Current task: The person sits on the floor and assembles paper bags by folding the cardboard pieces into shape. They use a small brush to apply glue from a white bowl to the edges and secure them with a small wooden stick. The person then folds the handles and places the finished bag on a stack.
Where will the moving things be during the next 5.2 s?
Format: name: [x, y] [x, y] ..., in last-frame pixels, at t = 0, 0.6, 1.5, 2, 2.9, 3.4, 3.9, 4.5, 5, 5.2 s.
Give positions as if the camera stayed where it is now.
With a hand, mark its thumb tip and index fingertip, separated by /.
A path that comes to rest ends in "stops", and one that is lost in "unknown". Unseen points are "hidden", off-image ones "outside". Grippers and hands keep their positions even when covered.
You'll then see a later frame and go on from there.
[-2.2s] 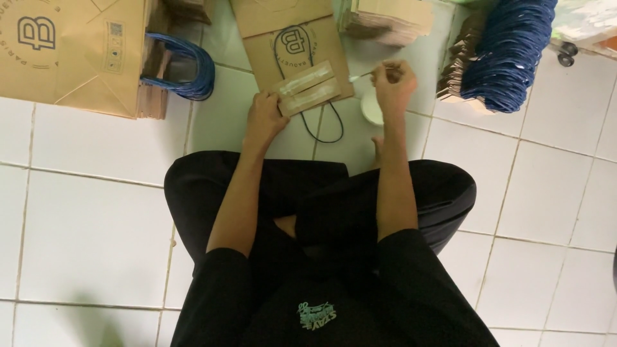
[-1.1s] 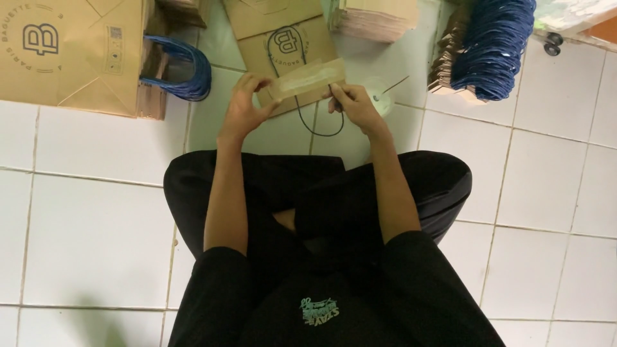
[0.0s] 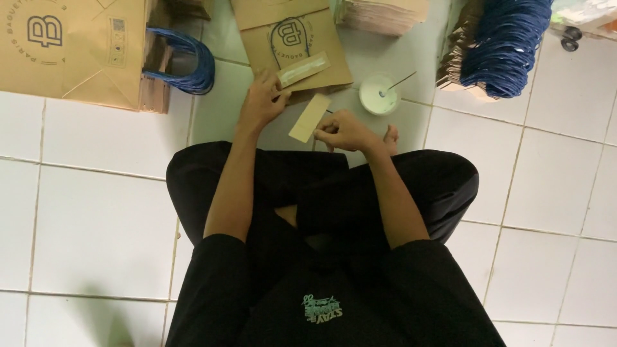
blue cord handle with cardboard strip: [314, 120] [313, 102] [312, 96] [312, 109] stops
left hand: [291, 93]/[279, 89] [290, 92]/[280, 95] [291, 97]/[284, 96] [292, 98]/[284, 97] stops
right hand: [315, 134]/[315, 139] [313, 113]/[325, 122] [296, 105]/[299, 112] [326, 104]/[328, 102] stops

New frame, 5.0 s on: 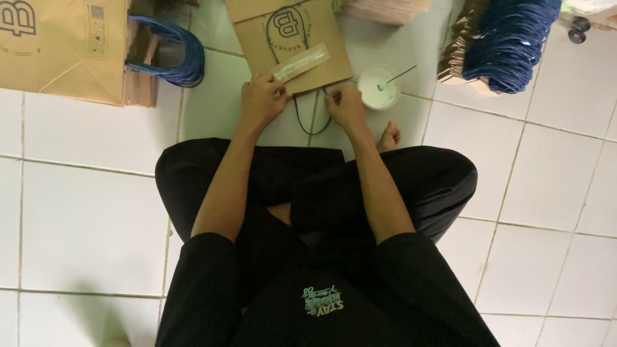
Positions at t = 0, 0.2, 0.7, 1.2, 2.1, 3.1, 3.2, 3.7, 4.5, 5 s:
blue cord handle with cardboard strip: [309, 104] [311, 104] [311, 104] [310, 104] [312, 108] [311, 108] [311, 108] [311, 108] [308, 115] [276, 132]
right hand: [329, 97]/[330, 96] [329, 97]/[330, 96] [331, 97]/[332, 97] [330, 97]/[331, 96] [329, 101]/[330, 97] [329, 101]/[331, 98] [330, 101]/[330, 99] [330, 101]/[330, 98] [322, 95]/[320, 90] [301, 116]/[283, 84]

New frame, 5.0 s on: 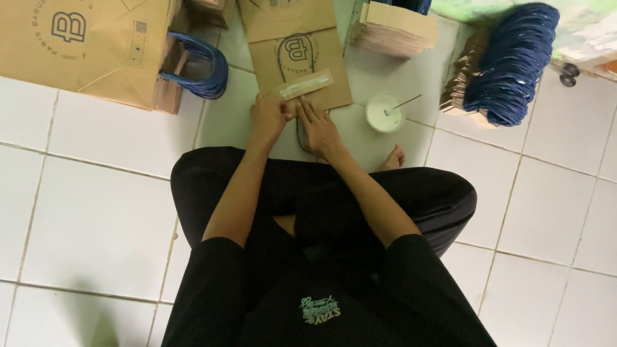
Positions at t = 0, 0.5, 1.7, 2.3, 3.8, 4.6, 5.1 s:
left hand: [293, 114]/[287, 109] [290, 112]/[285, 113] [279, 107]/[272, 97] [277, 108]/[276, 92] [298, 115]/[274, 89] stops
right hand: [310, 134]/[296, 103] [306, 129]/[293, 105] [296, 144]/[282, 107] [292, 134]/[282, 109] [310, 134]/[299, 114] [316, 107]/[323, 96] [310, 117]/[320, 94]

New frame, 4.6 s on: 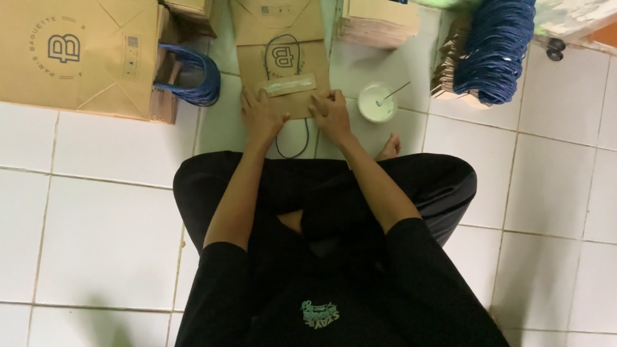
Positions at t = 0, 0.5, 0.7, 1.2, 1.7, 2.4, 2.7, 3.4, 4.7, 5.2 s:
brown paper bag with logo: [281, 55] [281, 55] [281, 55] [285, 57] [284, 53] [313, 33] [293, 57] [291, 56] [287, 40] [281, 32]
blue cord handle with cardboard strip: [289, 80] [289, 80] [289, 80] [289, 80] [288, 77] [257, 35] [308, 82] [354, 45] [409, 47] [328, 122]
left hand: [289, 117]/[263, 94] [287, 115]/[264, 93] [277, 115]/[263, 95] [266, 109]/[257, 90] [275, 106]/[261, 93] [254, 78]/[228, 65] [285, 101]/[269, 85] [295, 126]/[288, 95] [287, 98]/[295, 94] [273, 78]/[272, 76]
right hand: [308, 106]/[314, 95] [304, 116]/[311, 94] [316, 108]/[314, 99] [322, 103]/[323, 100] [324, 94]/[330, 83] [300, 97]/[313, 59] [346, 63]/[349, 57] [378, 56]/[369, 53] [375, 76]/[373, 69] [337, 153]/[330, 152]

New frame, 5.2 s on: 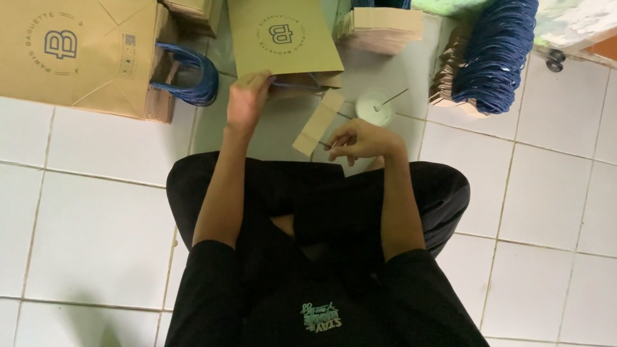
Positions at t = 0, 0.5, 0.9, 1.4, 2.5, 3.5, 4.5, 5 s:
brown paper bag with logo: [280, 33] [282, 37] [284, 40] [282, 39] [282, 36] [287, 44] [287, 53] [287, 51]
blue cord handle with cardboard strip: [323, 125] [303, 113] [301, 105] [302, 109] [301, 115] [309, 111] [306, 129] [306, 128]
left hand: [271, 78]/[270, 77] [279, 84]/[277, 88] [283, 83]/[282, 85] [277, 89]/[287, 77] [261, 85]/[279, 62] [289, 90]/[292, 87] [290, 106]/[289, 101] [289, 103]/[288, 101]
right hand: [332, 156]/[326, 154] [309, 135]/[301, 128] [301, 130]/[299, 136] [300, 129]/[306, 140] [299, 141]/[303, 147] [293, 126]/[292, 125] [321, 128]/[322, 125] [320, 115]/[321, 118]

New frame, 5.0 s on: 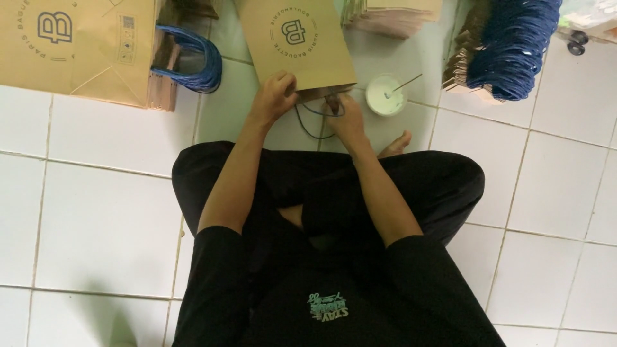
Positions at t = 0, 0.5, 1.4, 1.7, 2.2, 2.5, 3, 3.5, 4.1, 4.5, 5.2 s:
left hand: [295, 88]/[294, 86] [293, 94]/[292, 92] [292, 93]/[291, 90] [291, 95]/[291, 93] [292, 93]/[291, 90] [291, 94]/[291, 90] [291, 95]/[291, 90] [292, 94]/[292, 91] [293, 93]/[292, 91] [294, 103]/[295, 92] [298, 105]/[298, 95]
right hand: [328, 102]/[329, 105] [327, 100]/[329, 108] [329, 106]/[331, 112] [326, 104]/[330, 107] [326, 102]/[331, 105] [327, 103]/[331, 105] [329, 103]/[331, 107] [328, 103]/[331, 106] [328, 103]/[331, 105] [336, 110]/[332, 105] [332, 115]/[329, 101]

